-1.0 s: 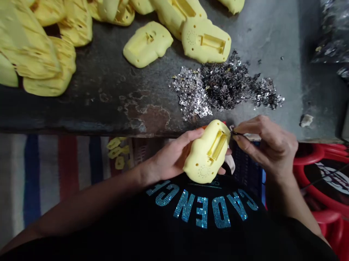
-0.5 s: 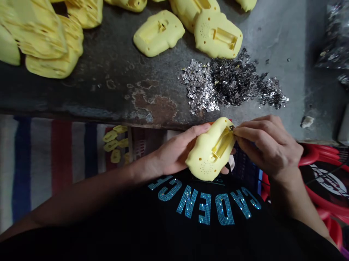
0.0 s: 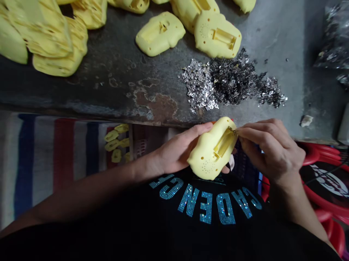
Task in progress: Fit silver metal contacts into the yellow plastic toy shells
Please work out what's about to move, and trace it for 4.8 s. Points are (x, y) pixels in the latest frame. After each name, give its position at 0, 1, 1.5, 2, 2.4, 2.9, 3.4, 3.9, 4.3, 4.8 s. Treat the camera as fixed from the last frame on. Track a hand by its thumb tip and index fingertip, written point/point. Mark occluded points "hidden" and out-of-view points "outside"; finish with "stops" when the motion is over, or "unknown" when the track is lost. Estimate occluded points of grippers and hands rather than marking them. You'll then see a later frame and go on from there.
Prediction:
yellow plastic toy shell: (213, 149) (216, 149) (223, 150) (201, 133) (182, 119) (189, 118) (190, 122) (203, 131) (206, 141) (209, 144)
small silver metal contact: hidden hidden hidden hidden hidden hidden (232, 110) (224, 126) (218, 131) (217, 134)
left hand: (217, 121)/(237, 127) (220, 136)/(227, 122) (219, 159)/(227, 138) unknown
right hand: (240, 137)/(234, 133) (228, 137)/(228, 125) (234, 141)/(240, 129) (205, 133)/(201, 127) (241, 117)/(238, 115) (224, 116)/(221, 116) (234, 112)/(232, 112) (227, 130)/(226, 129) (220, 135)/(220, 133) (221, 137)/(221, 139)

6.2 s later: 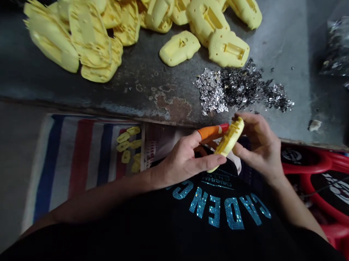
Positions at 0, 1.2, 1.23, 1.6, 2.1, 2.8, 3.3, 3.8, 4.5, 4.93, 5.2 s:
yellow plastic toy shell: (228, 143) (177, 108) (179, 109) hidden hidden (229, 139) (230, 141) (232, 144) (232, 143) (229, 146) (227, 148)
small silver metal contact: hidden hidden hidden hidden hidden (244, 128) (243, 133) (243, 135) (241, 133) hidden hidden
left hand: (224, 159)/(228, 128) (159, 102)/(182, 98) (162, 102)/(184, 99) unknown
right hand: (228, 143)/(235, 118) (225, 109)/(226, 111) (225, 108)/(226, 112) (225, 99)/(215, 103) unknown

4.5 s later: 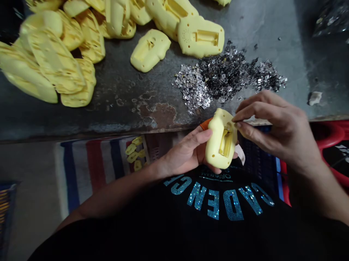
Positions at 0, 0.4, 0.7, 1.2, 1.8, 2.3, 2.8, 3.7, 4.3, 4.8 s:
yellow plastic toy shell: (221, 138) (219, 142) (218, 144) (199, 136) (213, 135) (218, 137) (228, 142) hidden hidden hidden
yellow plastic toy shell: (201, 37) (201, 37) (201, 37) (201, 37) (201, 37) (201, 37) (201, 37) (201, 37) (182, 103) (196, 136)
left hand: (213, 127)/(228, 119) (209, 126)/(233, 128) (208, 128)/(232, 129) (197, 131)/(206, 118) (211, 126)/(217, 116) (214, 138)/(218, 119) (232, 169)/(228, 131) unknown
right hand: (235, 126)/(232, 127) (234, 135)/(222, 129) (235, 139)/(224, 131) (224, 135)/(210, 125) (232, 140)/(220, 128) (221, 133)/(215, 103) unknown

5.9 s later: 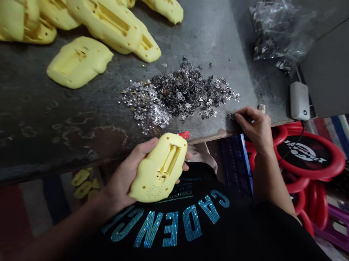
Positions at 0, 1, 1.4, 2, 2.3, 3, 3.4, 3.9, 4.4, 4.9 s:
yellow plastic toy shell: (159, 169) (177, 168) (177, 171) (182, 171) (179, 173) (170, 176) (183, 165) (183, 167) (180, 177) (163, 179)
small silver metal contact: (231, 116) (181, 146) (178, 150) (191, 149) hidden hidden hidden hidden hidden hidden
left hand: (165, 138)/(184, 145) (167, 139)/(193, 144) (168, 143)/(196, 145) (172, 143)/(199, 146) (171, 145)/(198, 146) (152, 183)/(181, 149) (172, 192)/(183, 157) (189, 211)/(172, 150) (183, 219)/(172, 162) (138, 252)/(147, 158)
right hand: (236, 116)/(235, 119) (187, 151)/(178, 152) (189, 155)/(172, 159) (197, 154)/(181, 157) (190, 156)/(173, 159) (179, 167)/(174, 153) (189, 162)/(184, 150) (197, 159)/(194, 149) (188, 167)/(188, 156) (168, 165)/(171, 145)

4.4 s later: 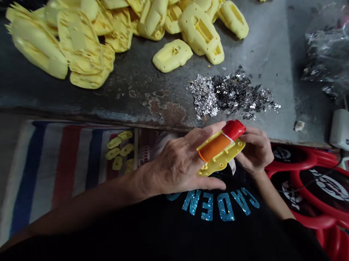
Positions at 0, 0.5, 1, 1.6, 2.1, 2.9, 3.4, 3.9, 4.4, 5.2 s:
yellow plastic toy shell: (222, 156) (207, 152) (206, 134) (228, 162) (230, 164) (237, 159) (180, 128) (182, 122) (190, 125) (198, 129)
small silver metal contact: hidden hidden (224, 131) hidden hidden hidden (196, 145) hidden hidden hidden
left hand: (222, 187)/(233, 136) (196, 191)/(210, 130) (201, 135)/(209, 125) (208, 215)/(236, 135) (221, 211)/(236, 144) (212, 199)/(241, 133) (176, 162)/(187, 113) (167, 121)/(185, 101) (176, 118)/(195, 110) (187, 119)/(204, 116)
right hand: (230, 150)/(239, 138) (217, 142)/(221, 128) (223, 140)/(225, 119) (235, 150)/(242, 135) (236, 156)/(258, 142) (238, 143)/(248, 134) (219, 131)/(217, 131) (229, 126)/(227, 126) (221, 122)/(219, 124) (234, 120)/(232, 120)

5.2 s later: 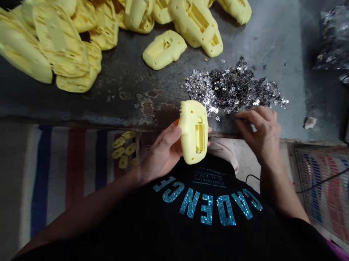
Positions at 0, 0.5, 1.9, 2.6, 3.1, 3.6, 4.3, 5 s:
yellow plastic toy shell: (194, 132) (194, 136) (208, 147) (211, 144) (218, 153) (199, 135) (198, 132) (202, 141)
small silver metal contact: hidden hidden hidden hidden hidden hidden (225, 120) (214, 134)
left hand: (180, 123)/(201, 116) (178, 126)/(200, 116) (198, 130)/(222, 133) (208, 148)/(214, 137) (213, 159)/(215, 145) (194, 137)/(206, 117) (190, 126)/(206, 118) (187, 127)/(217, 128)
right hand: (236, 118)/(234, 118) (221, 119)/(221, 124) (216, 137)/(217, 136) (218, 142)/(222, 122) (226, 152)/(231, 131) (229, 113)/(229, 118) (228, 121)/(226, 123) (217, 138)/(217, 137)

